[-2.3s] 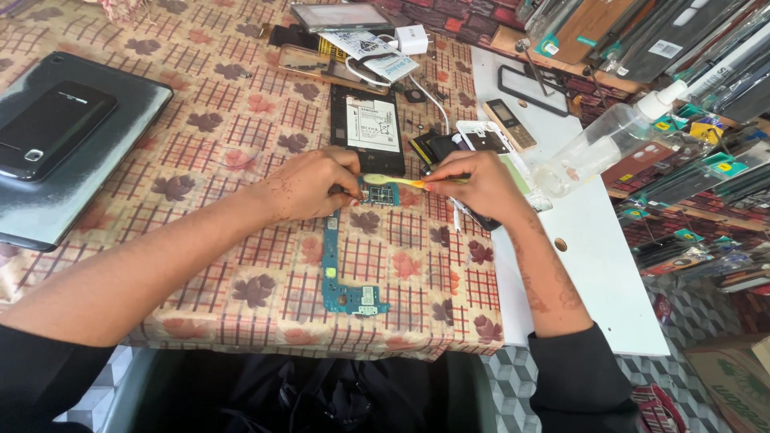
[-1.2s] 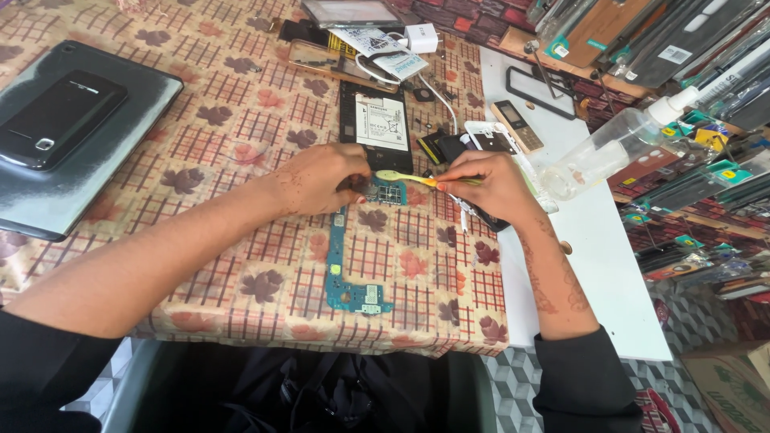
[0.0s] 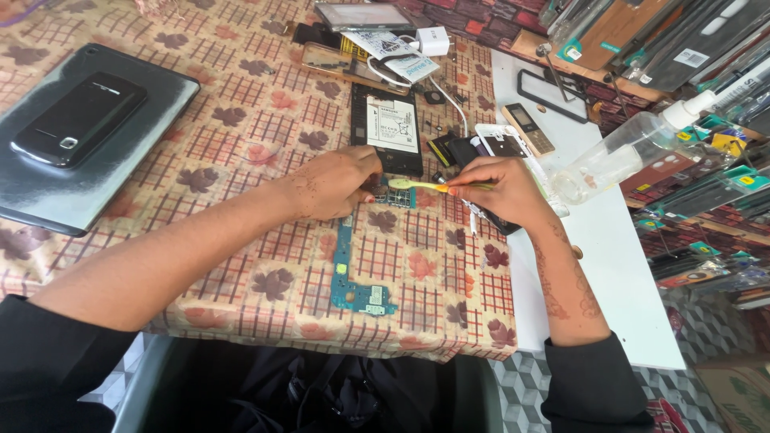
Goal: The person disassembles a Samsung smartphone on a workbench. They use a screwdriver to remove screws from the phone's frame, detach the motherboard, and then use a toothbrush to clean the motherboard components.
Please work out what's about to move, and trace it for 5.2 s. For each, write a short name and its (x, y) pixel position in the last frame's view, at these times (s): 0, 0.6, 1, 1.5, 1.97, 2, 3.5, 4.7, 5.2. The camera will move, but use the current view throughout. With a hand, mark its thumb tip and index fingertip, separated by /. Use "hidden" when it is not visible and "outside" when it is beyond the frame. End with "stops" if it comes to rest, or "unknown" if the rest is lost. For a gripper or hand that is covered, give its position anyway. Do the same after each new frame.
yellow and orange toothbrush: (439, 188) (436, 189) (435, 185) (438, 184) (433, 196) (433, 196) (446, 190) (433, 185) (422, 199)
right hand: (455, 194)/(451, 183) (448, 201)/(447, 190) (444, 195)/(444, 183) (446, 193)/(448, 180) (446, 204)/(445, 192) (447, 205)/(447, 193) (457, 199)/(460, 187) (441, 197)/(434, 183) (431, 212)/(429, 198)

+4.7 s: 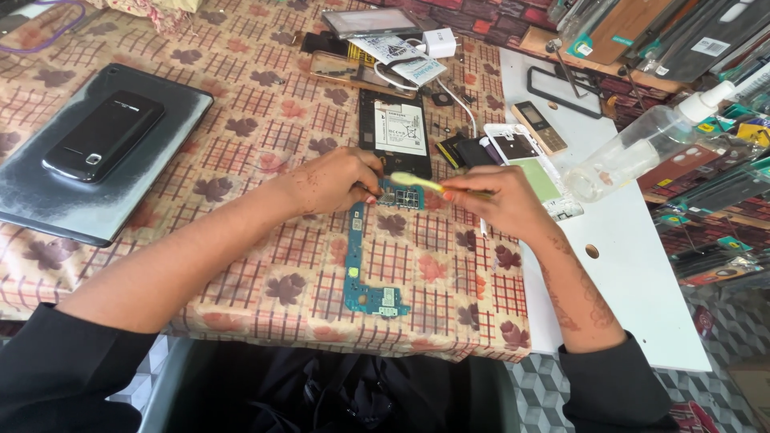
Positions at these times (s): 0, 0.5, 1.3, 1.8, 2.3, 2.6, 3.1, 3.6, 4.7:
yellow and orange toothbrush: (440, 188) (430, 202) (437, 201) (431, 188) (422, 194) (434, 197) (411, 190) (406, 177) (397, 185)
left hand: (368, 199)/(377, 195) (369, 202)/(376, 194) (377, 205)/(370, 197) (381, 204)/(372, 184) (377, 205)/(363, 161) (378, 205)/(362, 171) (373, 208)/(353, 173) (373, 209)/(349, 175) (353, 231)/(366, 173)
right hand: (449, 199)/(441, 185) (440, 214)/(437, 200) (448, 211)/(443, 199) (438, 198)/(441, 192) (430, 205)/(429, 196) (445, 208)/(443, 199) (417, 199)/(416, 192) (412, 185)/(409, 178) (408, 196)/(402, 185)

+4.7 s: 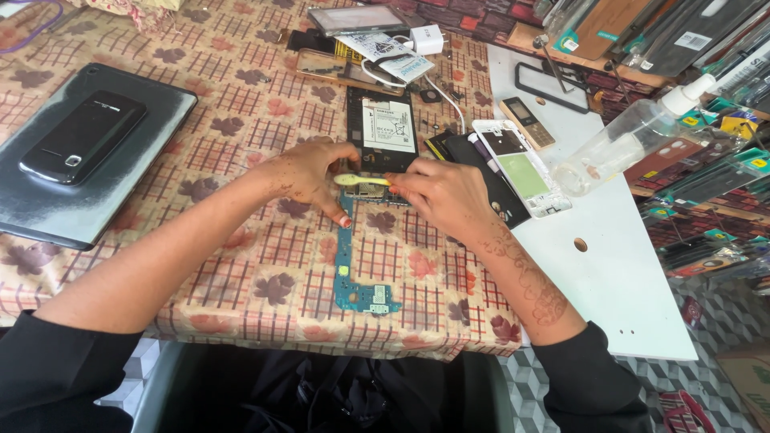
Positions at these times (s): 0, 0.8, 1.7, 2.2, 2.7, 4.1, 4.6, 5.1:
yellow and orange toothbrush: (385, 182) (386, 202) (395, 194) (402, 183) (426, 192) (390, 209) (395, 217) (395, 217)
left hand: (341, 229)/(353, 170) (331, 243)/(356, 165) (332, 245)/(356, 165) (331, 245)/(355, 166) (331, 245)/(357, 165) (348, 207)/(354, 168) stops
right hand: (396, 192)/(389, 182) (396, 210)/(395, 202) (405, 200)/(405, 192) (412, 193)/(412, 185) (433, 199)/(431, 186) (400, 219)/(397, 205) (403, 228)/(399, 219) (404, 228)/(400, 218)

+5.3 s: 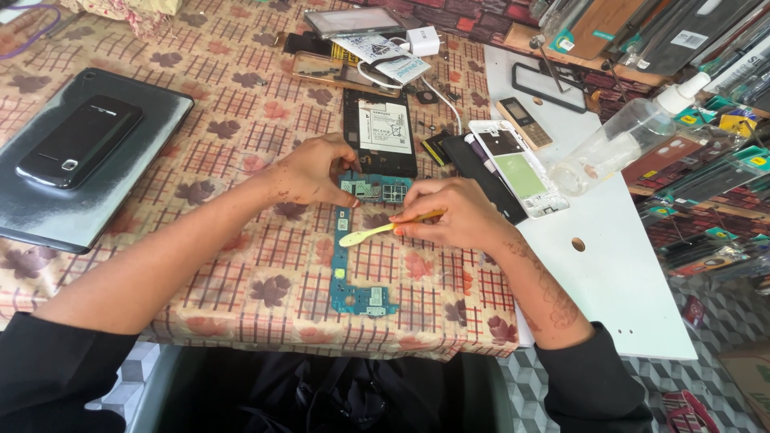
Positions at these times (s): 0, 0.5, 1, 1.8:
yellow and orange toothbrush: (391, 226) (395, 205) (405, 193) (404, 192)
blue C-shaped phone motherboard: (340, 244) (346, 226) (350, 211) (350, 211)
left hand: (354, 207)/(353, 172) (357, 184)/(354, 152) (326, 154)/(329, 141) (308, 168)/(312, 158)
right hand: (402, 234)/(394, 223) (406, 213)/(402, 199) (412, 202)/(413, 190) (412, 203)/(411, 191)

